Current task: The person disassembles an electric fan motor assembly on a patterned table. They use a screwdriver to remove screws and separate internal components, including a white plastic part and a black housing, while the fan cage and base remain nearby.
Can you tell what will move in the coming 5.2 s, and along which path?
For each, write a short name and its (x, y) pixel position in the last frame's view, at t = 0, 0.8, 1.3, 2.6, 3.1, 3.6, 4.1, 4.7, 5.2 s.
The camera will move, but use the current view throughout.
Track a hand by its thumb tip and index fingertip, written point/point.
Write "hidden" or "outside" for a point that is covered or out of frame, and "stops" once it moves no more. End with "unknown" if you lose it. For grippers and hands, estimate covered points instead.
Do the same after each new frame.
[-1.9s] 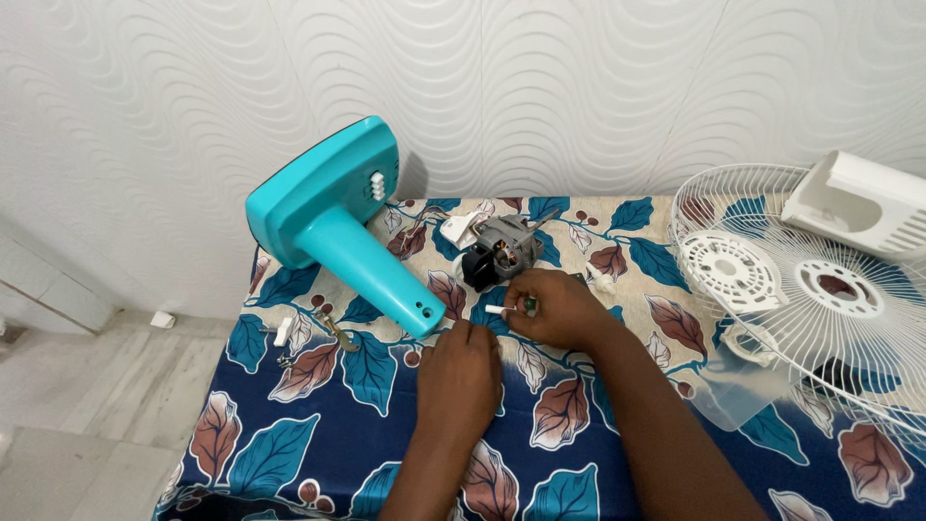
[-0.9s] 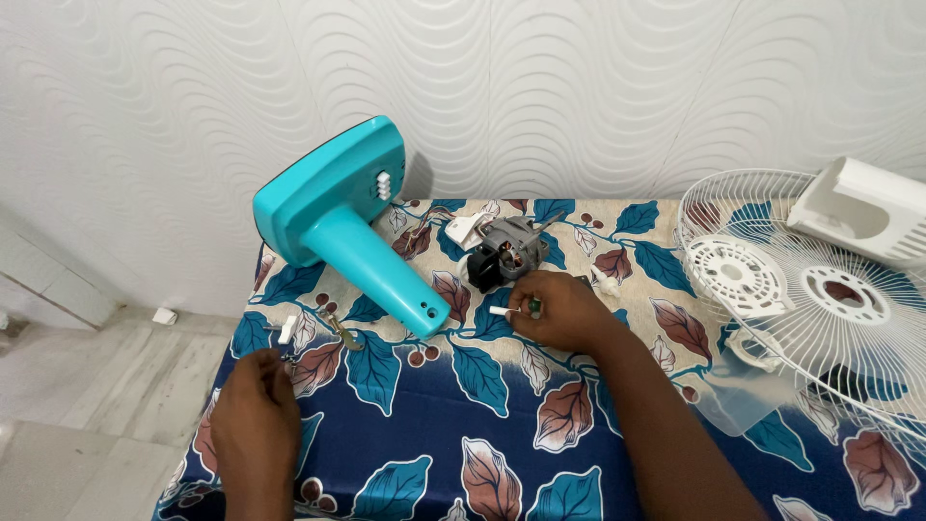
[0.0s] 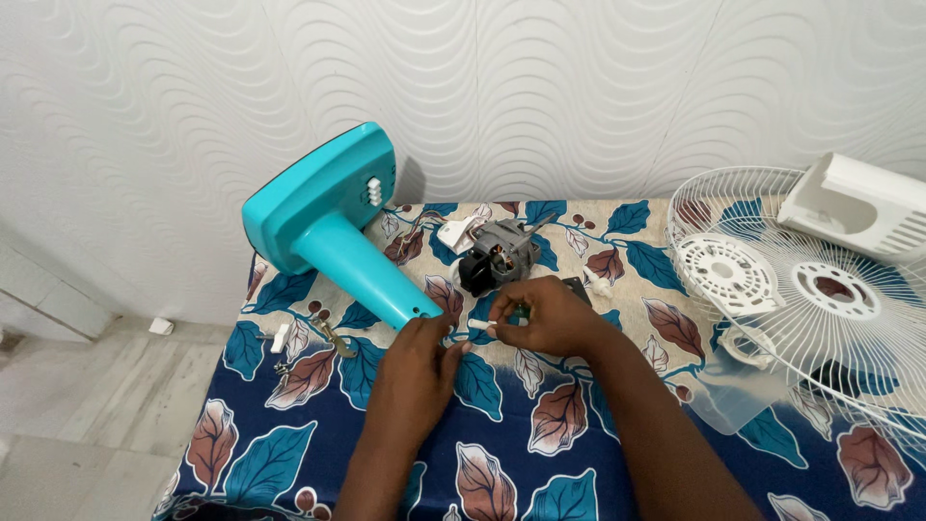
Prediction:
grey fan motor with black gearbox and wires: (496, 253) (496, 253) (496, 253) (496, 253) (501, 254) (507, 251) (519, 230) (503, 238) (501, 245)
green-handled screwdriver: (522, 314) hidden hidden (535, 256) hidden hidden hidden (540, 310) (535, 312)
small white plastic gear shaft: (480, 324) (547, 326) (581, 327) (660, 272) stops
left hand: (464, 343)/(451, 318) (538, 328)/(535, 322) (573, 335)/(568, 321) (456, 222)/(456, 222) (457, 225)/(458, 215) (449, 223)/(450, 217) (473, 232)/(479, 234) (455, 219)/(483, 218) (462, 232)/(476, 234)
right hand: (493, 338)/(496, 325) (557, 292)/(580, 267) (612, 289)/(628, 273) (522, 265)/(542, 245) (487, 277)/(533, 238) (499, 263)/(535, 240) (542, 238)/(548, 236) (530, 263)/(518, 255) (519, 267)/(511, 264)

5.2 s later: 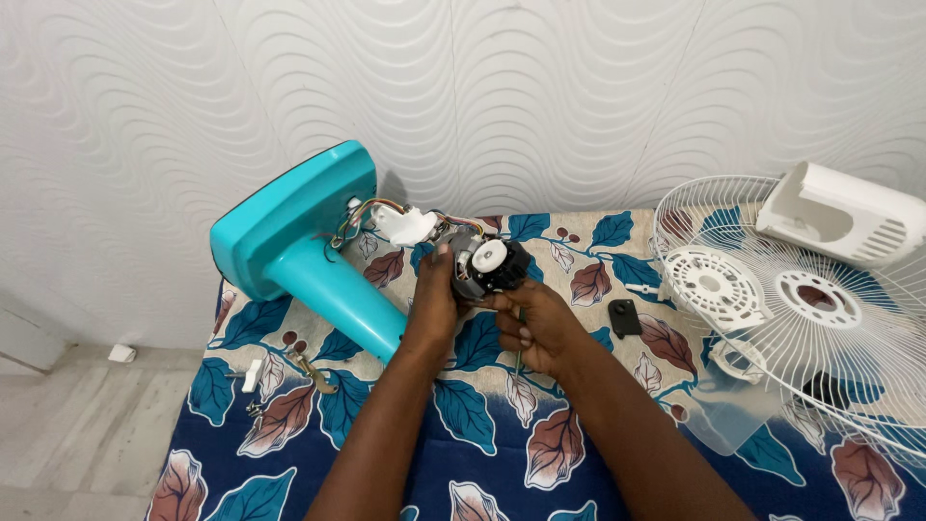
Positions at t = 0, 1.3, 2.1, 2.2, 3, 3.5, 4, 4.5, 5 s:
green-handled screwdriver: (521, 330) (533, 322) (539, 328) (540, 329) (527, 279) (518, 285) stops
left hand: (442, 249)/(457, 250) (436, 253)/(447, 244) (448, 251)/(466, 253) (443, 252)/(459, 254) (454, 255)/(450, 248) (455, 255)/(452, 251) stops
right hand: (503, 283)/(494, 281) (521, 267)/(511, 282) (524, 268)/(514, 260) (541, 263)/(525, 259) (513, 270)/(522, 270) (503, 273)/(513, 275) (491, 282)/(508, 272) (499, 272)/(510, 272) (498, 274)/(512, 267)

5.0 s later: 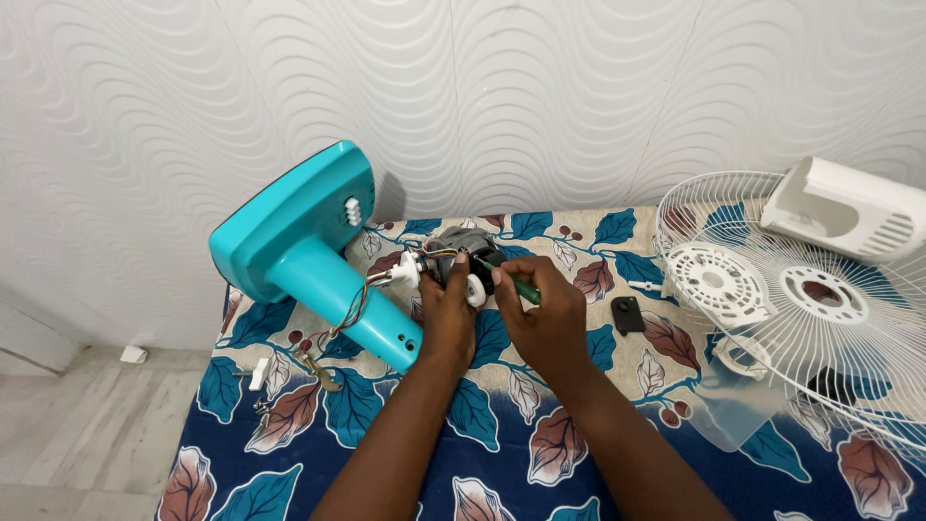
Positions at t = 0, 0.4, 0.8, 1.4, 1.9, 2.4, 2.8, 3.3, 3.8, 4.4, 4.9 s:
right hand: (495, 275)/(509, 267) (494, 282)/(506, 271) (506, 265)/(509, 269) (508, 280)/(515, 277) (501, 275)/(529, 285) (499, 281)/(516, 273) (502, 296)/(500, 282) (496, 289)/(510, 279) (499, 279)/(505, 268) (507, 271)/(523, 271) (504, 278)/(519, 267)

